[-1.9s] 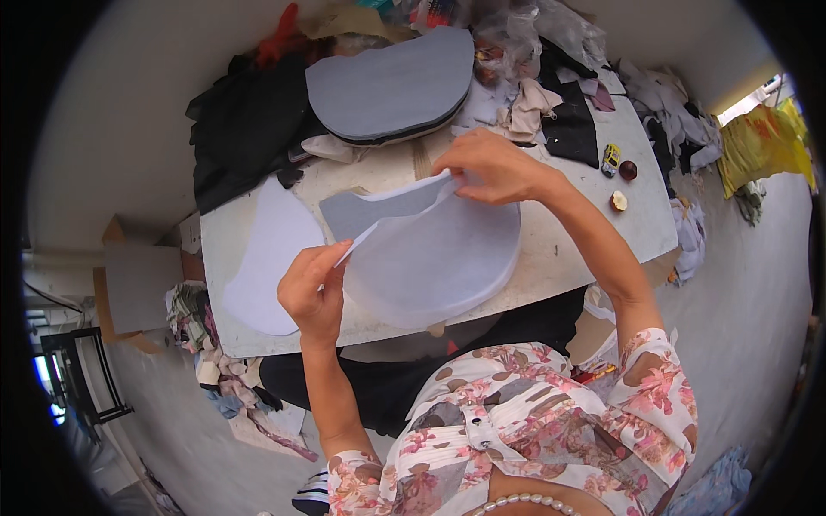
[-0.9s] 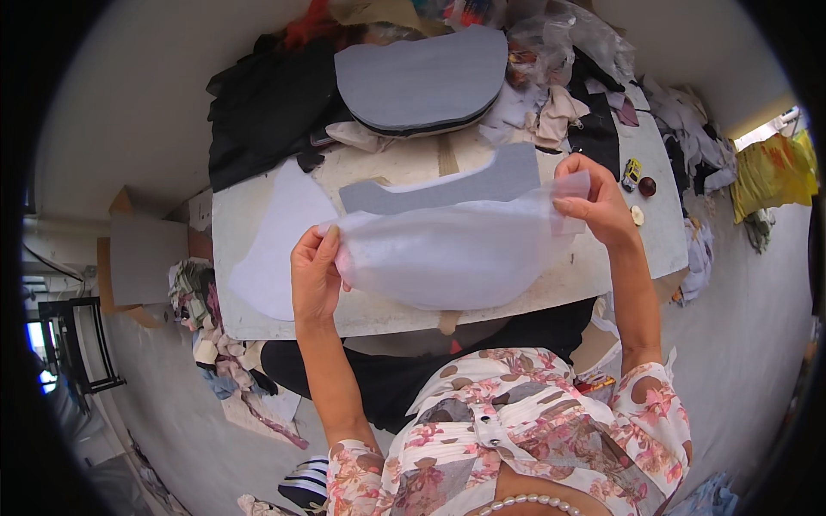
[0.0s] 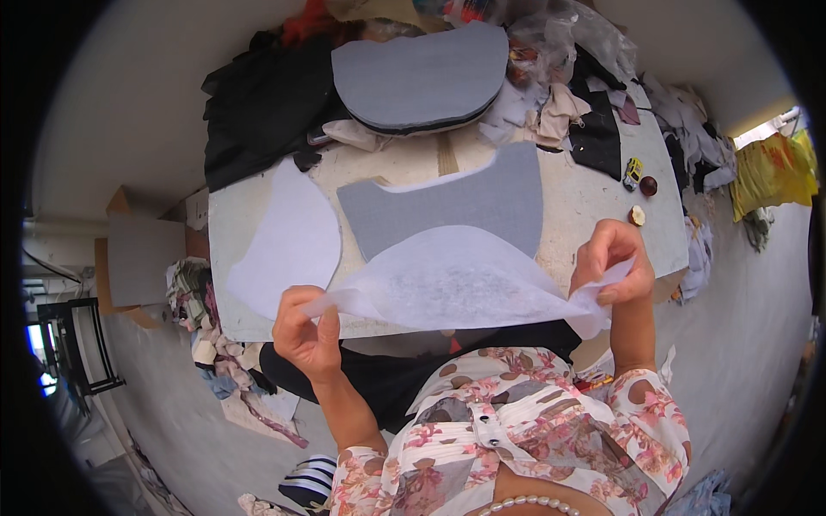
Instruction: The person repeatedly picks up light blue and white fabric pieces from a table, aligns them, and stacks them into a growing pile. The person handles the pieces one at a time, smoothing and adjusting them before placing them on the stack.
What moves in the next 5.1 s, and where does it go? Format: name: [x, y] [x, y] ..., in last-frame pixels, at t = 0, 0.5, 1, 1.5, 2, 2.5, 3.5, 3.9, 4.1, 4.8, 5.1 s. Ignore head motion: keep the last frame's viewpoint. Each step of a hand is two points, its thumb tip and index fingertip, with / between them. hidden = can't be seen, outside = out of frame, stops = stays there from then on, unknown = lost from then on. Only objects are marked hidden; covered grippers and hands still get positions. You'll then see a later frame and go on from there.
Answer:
sheer white fabric piece: [452, 281] [455, 289] [450, 245] [450, 242] [451, 247] [451, 247] [451, 247] [451, 247] [451, 247] hidden hidden
gray-blue fabric piece: [421, 77] [421, 77] [421, 77] [421, 77] [421, 77] [421, 77] [420, 156] [417, 132] [429, 182] [446, 244] [447, 246]
left hand: [321, 304]/[318, 300] [312, 266]/[316, 270] [351, 205]/[351, 213] [351, 203]/[346, 208] [392, 219]/[366, 190] [400, 226]/[372, 191] [362, 127]/[351, 120] [285, 157]/[289, 146] [284, 184]/[294, 177] [345, 201]/[350, 207] [353, 197]/[344, 213]
right hand: [599, 305]/[592, 266] [564, 238]/[567, 210] [527, 182]/[531, 158] [520, 172]/[527, 148] [493, 208]/[495, 159] [463, 156]/[467, 131] [432, 112]/[415, 100] [531, 84]/[518, 85] [561, 107]/[540, 113] [537, 171]/[528, 181] [522, 173]/[534, 174]

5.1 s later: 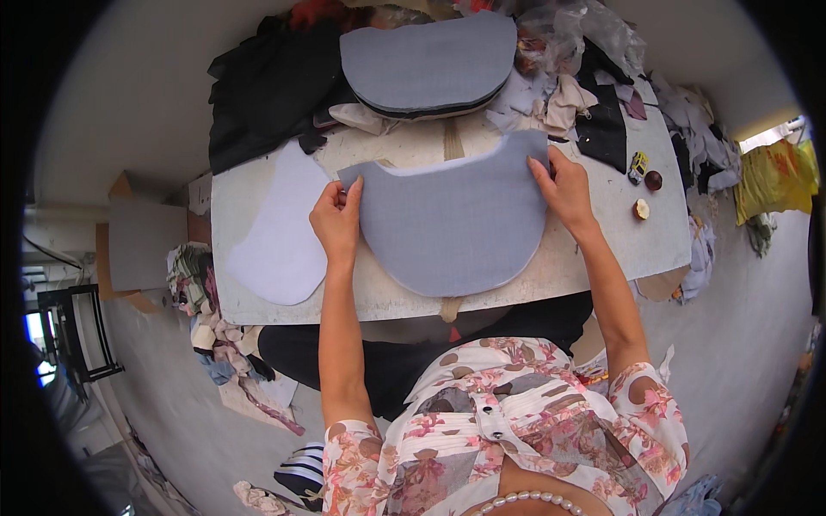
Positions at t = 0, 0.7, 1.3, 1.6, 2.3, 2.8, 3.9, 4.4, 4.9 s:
sheer white fabric piece: [280, 236] [280, 236] [280, 236] [281, 236] [305, 224] [412, 306] [452, 231] stops
left hand: [358, 179]/[349, 195] [409, 213]/[386, 176] [239, 303]/[241, 289] [238, 291]/[236, 283] [290, 279]/[295, 263] [351, 272]/[347, 263] [360, 186]/[353, 194] [366, 191]/[344, 177] [409, 215]/[391, 180]
right hand: [529, 161]/[541, 163] [490, 198]/[493, 152] [295, 276]/[294, 268] [297, 264]/[297, 265] [351, 200]/[346, 196] [393, 315]/[370, 287] [534, 167]/[542, 172] [529, 166]/[542, 139] [493, 186]/[490, 144]

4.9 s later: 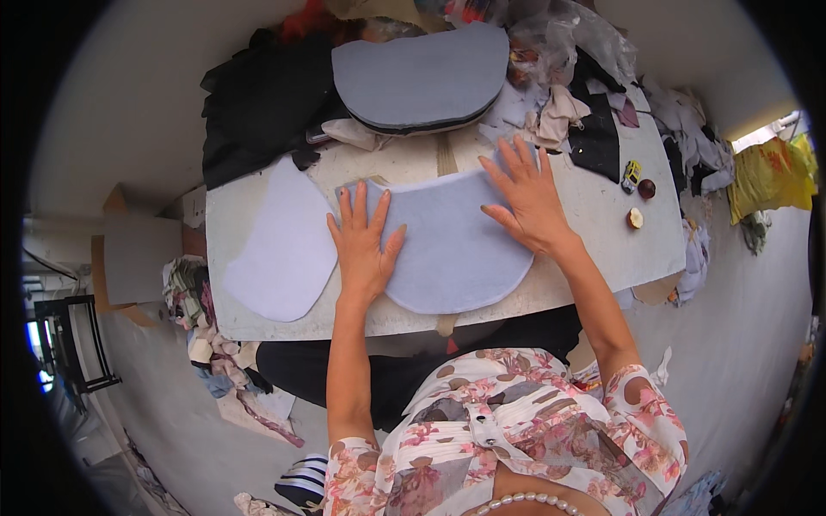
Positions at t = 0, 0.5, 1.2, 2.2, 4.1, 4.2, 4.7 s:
gray-blue fabric piece: [421, 77] [422, 70] [401, 154] [445, 242] [436, 236] stops
sheer white fabric piece: [281, 248] [281, 248] [281, 248] [281, 248] [286, 240] [286, 240] [272, 211]
left hand: [404, 230]/[385, 196] [351, 173]/[360, 163] [323, 140]/[317, 128] [326, 208]/[337, 203] [226, 321]/[227, 309] [227, 317]/[226, 306] [265, 286]/[244, 280]
right hand: [487, 199]/[483, 158] [398, 100]/[401, 98] [477, 94]/[461, 81] [548, 166]/[536, 167] [285, 280]/[288, 276] [286, 279]/[289, 276] [302, 149]/[300, 161]

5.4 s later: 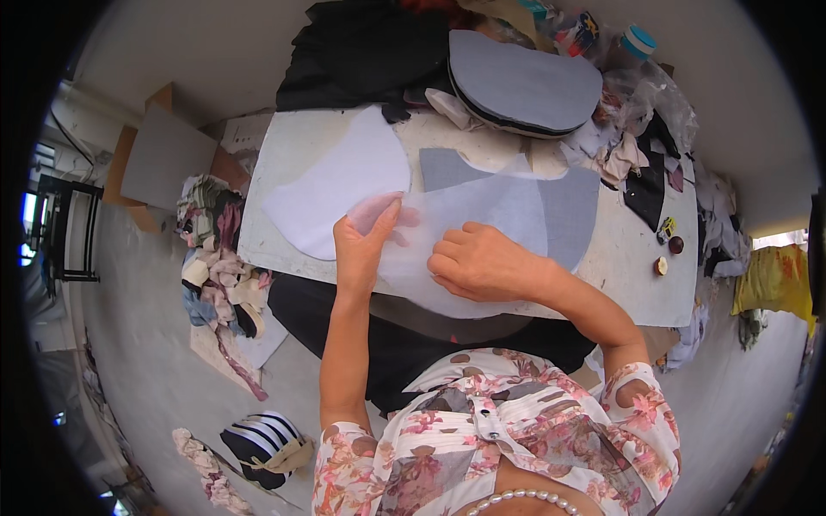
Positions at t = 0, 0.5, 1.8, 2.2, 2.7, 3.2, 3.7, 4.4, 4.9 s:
sheer white fabric piece: [465, 239] [472, 261] [514, 232] [519, 229] [519, 229] [519, 229] [519, 229] hidden hidden
gray-blue fabric piece: [524, 84] [524, 84] [524, 84] [524, 84] [525, 82] [493, 150] [515, 127] [529, 233] [504, 232]
left hand: [399, 208]/[398, 190] [368, 262]/[371, 255] [426, 170]/[411, 163] [466, 208]/[455, 169] [456, 169]/[443, 140] [460, 97]/[453, 94] [413, 95]/[416, 88] [393, 176]/[406, 167] [426, 165]/[414, 182]
right hand: [447, 277]/[443, 263] [570, 248]/[576, 240] [579, 198]/[591, 192] [540, 220]/[551, 181] [490, 94]/[497, 93] [522, 153]/[515, 128] [600, 120]/[601, 113] [638, 206]/[623, 196] [582, 192]/[588, 198]

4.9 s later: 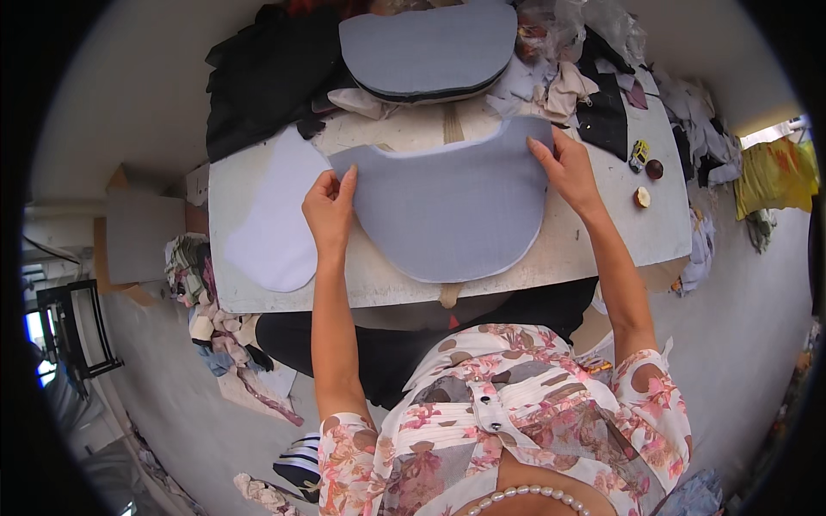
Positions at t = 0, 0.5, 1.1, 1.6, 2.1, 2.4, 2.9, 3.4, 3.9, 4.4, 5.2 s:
sheer white fabric piece: [275, 222] [275, 222] [275, 222] [275, 222] [271, 223] [281, 139] [330, 254] [357, 295] [451, 252] [452, 213] [451, 213]
right hand: [528, 142]/[538, 146] [523, 141]/[541, 136] [497, 168]/[503, 125] [285, 251]/[287, 239] [284, 237]/[290, 235] [328, 81]/[321, 96] [376, 262]/[379, 255] [422, 218]/[398, 208] [554, 180]/[556, 181] [533, 146]/[540, 152] [485, 186]/[487, 138]

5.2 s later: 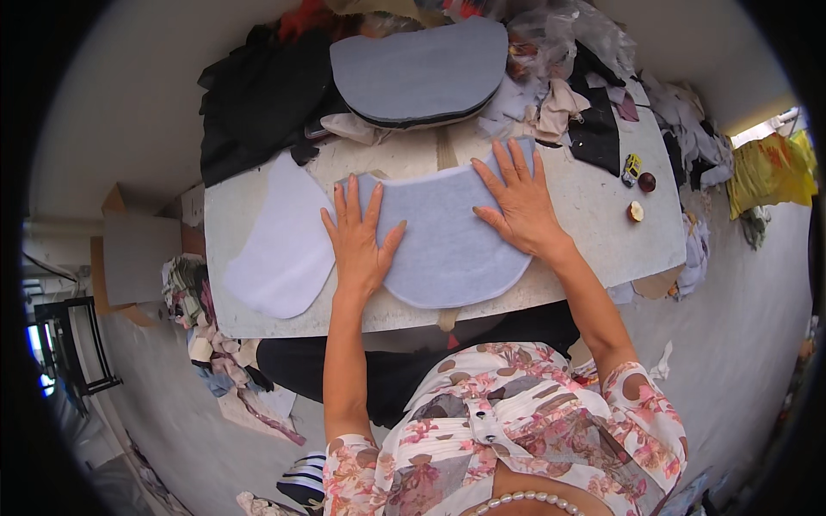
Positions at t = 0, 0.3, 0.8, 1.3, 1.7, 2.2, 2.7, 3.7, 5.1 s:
gray-blue fabric piece: [419, 72] [419, 72] [415, 69] [416, 155] [412, 123] [445, 239] [440, 241] [448, 238] [448, 238]
left hand: [402, 227]/[380, 190] [399, 228]/[373, 189] [339, 150]/[360, 142] [359, 125]/[355, 119] [271, 153]/[279, 138] [294, 223]/[305, 206] [330, 197]/[338, 201] [403, 211]/[379, 175] [413, 220]/[398, 180]
right hand: [478, 210]/[478, 162] [460, 165]/[466, 126] [404, 105]/[402, 101] [409, 123]/[383, 105] [523, 71]/[518, 70] [586, 145]/[565, 148] [538, 157]/[527, 161] [485, 190]/[489, 147] [492, 217]/[483, 173]

